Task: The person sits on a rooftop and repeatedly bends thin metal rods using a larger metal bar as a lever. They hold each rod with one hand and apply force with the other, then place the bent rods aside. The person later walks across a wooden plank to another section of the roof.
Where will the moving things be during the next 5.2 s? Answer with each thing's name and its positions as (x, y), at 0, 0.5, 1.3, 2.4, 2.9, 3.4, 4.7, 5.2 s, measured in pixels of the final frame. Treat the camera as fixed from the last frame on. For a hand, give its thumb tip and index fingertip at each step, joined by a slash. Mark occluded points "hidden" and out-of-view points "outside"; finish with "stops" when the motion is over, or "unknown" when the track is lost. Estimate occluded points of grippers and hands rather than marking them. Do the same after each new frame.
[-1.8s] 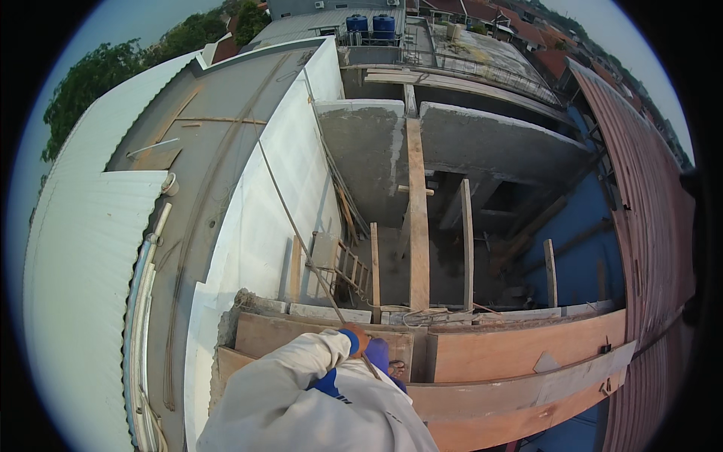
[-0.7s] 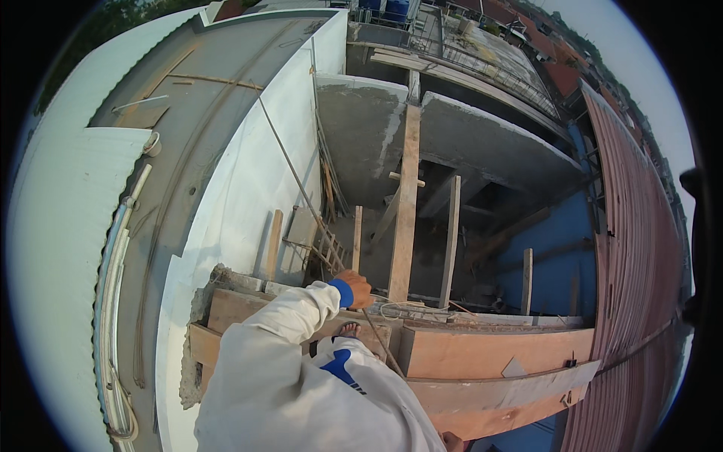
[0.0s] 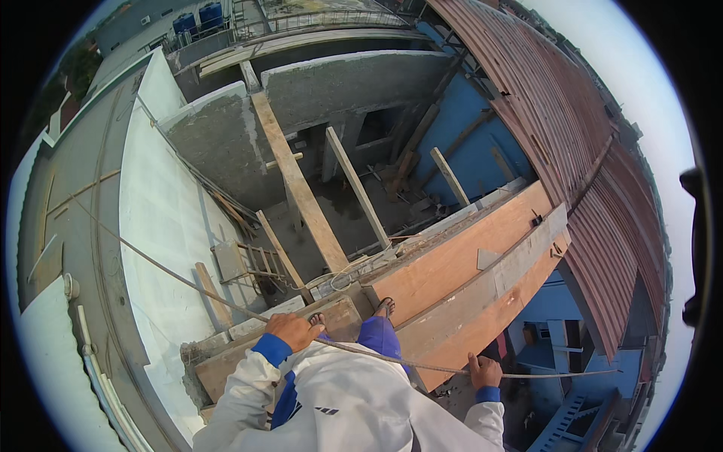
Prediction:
long thin hooked metal rod: (333, 344) (433, 313) (441, 292) (494, 231) (502, 241) (455, 262) (473, 228) (473, 228)
left hand: (322, 328)/(302, 335) (341, 298)/(321, 309) (422, 287)/(408, 304) (417, 276)/(404, 285) (501, 241)/(492, 241) (455, 271)/(446, 269) (457, 275)/(441, 273) (488, 216)/(478, 214)
right hand: (470, 355)/(476, 369) (480, 297)/(483, 309) (513, 253)/(520, 260) (498, 239)/(498, 236) (460, 272)/(457, 274) (469, 279)/(466, 282) (491, 277)/(485, 281) (523, 289)/(518, 293)

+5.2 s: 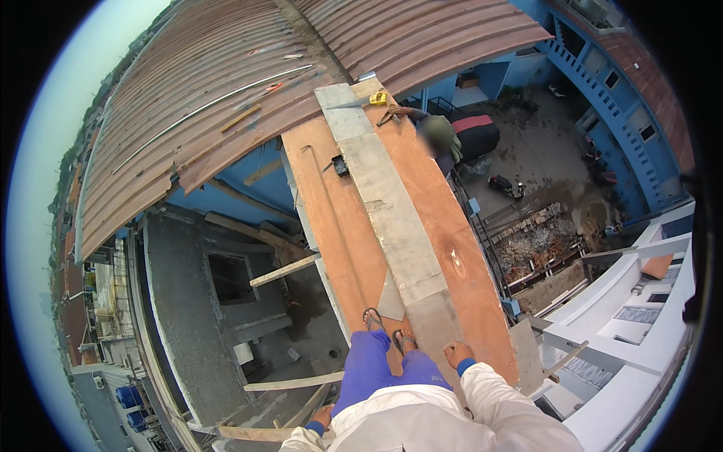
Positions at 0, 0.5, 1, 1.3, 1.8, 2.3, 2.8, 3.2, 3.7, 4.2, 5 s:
short metal bar: (328, 166) (328, 166) (328, 166) (328, 166) (328, 166) (328, 166) (328, 166) (335, 163) (336, 144) (414, 136) hidden
left hand: (335, 406)/(333, 404) (310, 293)/(311, 297) (320, 239)/(321, 248) (313, 231)/(316, 245) (336, 180)/(330, 191) (329, 180)/(328, 187) (333, 179)/(331, 178) (331, 174)/(330, 175) (329, 158)/(329, 160) (353, 177)/(344, 187) (344, 154)/(337, 156)
right hand: (444, 349)/(448, 349) (441, 307)/(443, 312) (432, 236)/(431, 241) (448, 265)/(450, 273) (445, 148)/(445, 154) (405, 136)/(407, 139) (376, 172)/(381, 175) (378, 173)/(382, 175) (358, 150)/(358, 149) (419, 144)/(422, 147) (383, 119)/(385, 111)

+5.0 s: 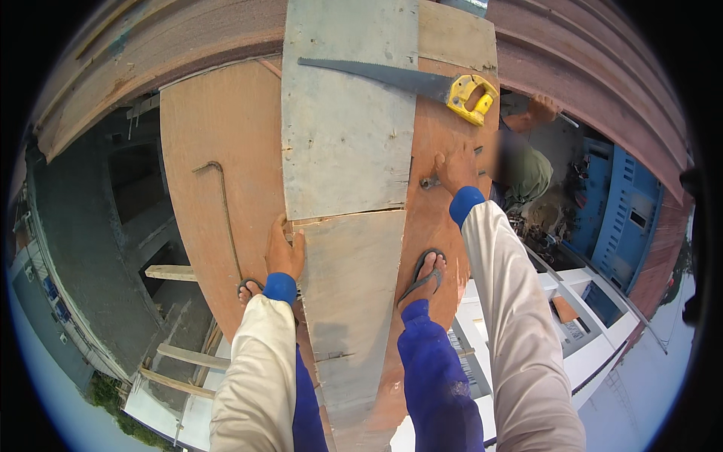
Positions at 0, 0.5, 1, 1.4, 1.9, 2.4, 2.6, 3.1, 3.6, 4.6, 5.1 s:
yellow-handled hand saw: (424, 85) (430, 94) (461, 132) stops
long grey plywood board: (350, 232) (350, 232) (350, 232) (347, 229) (352, 242) (355, 242) outside stops
left hand: (299, 233)/(282, 218) (296, 222)/(283, 213) (296, 222)/(281, 210) (303, 183)/(285, 182) (319, 194)/(296, 193) (323, 195)/(307, 190) (322, 222)/(302, 209) (282, 407)/(272, 388) (259, 451)/(243, 419) unknown
right hand: (442, 154)/(459, 134) (456, 137)/(467, 118) (448, 177)/(466, 164) (394, 201)/(408, 200) (405, 214)/(420, 210) (406, 223)/(423, 217) (396, 253)/(412, 240) (397, 381)/(409, 363) (410, 447)/(418, 429) outside (279, 4)/(291, 7)

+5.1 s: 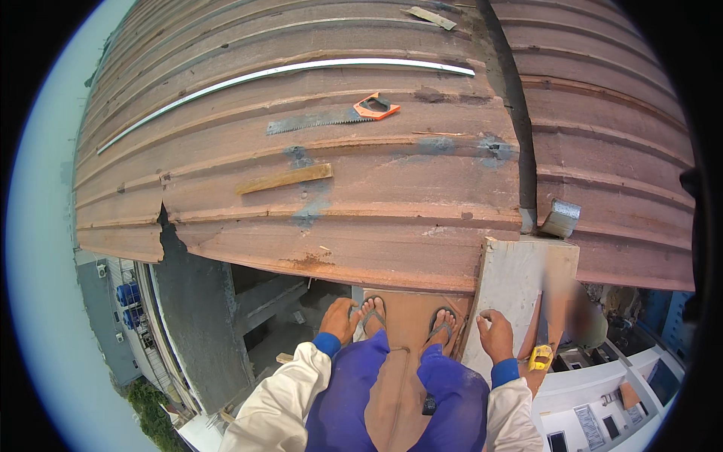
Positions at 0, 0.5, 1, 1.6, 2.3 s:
short wooden batten: (285, 177) (286, 178) (285, 179) (425, 268) (531, 336)
left hand: (358, 314)/(355, 304) (329, 187)/(318, 165) (322, 181)/(320, 167) (415, 313)/(436, 315) (380, 288)/(394, 269)
right hand: (480, 319)/(484, 316) (499, 252)/(503, 239) (499, 297)/(503, 289) (427, 257)/(415, 258) (512, 356)/(531, 356)

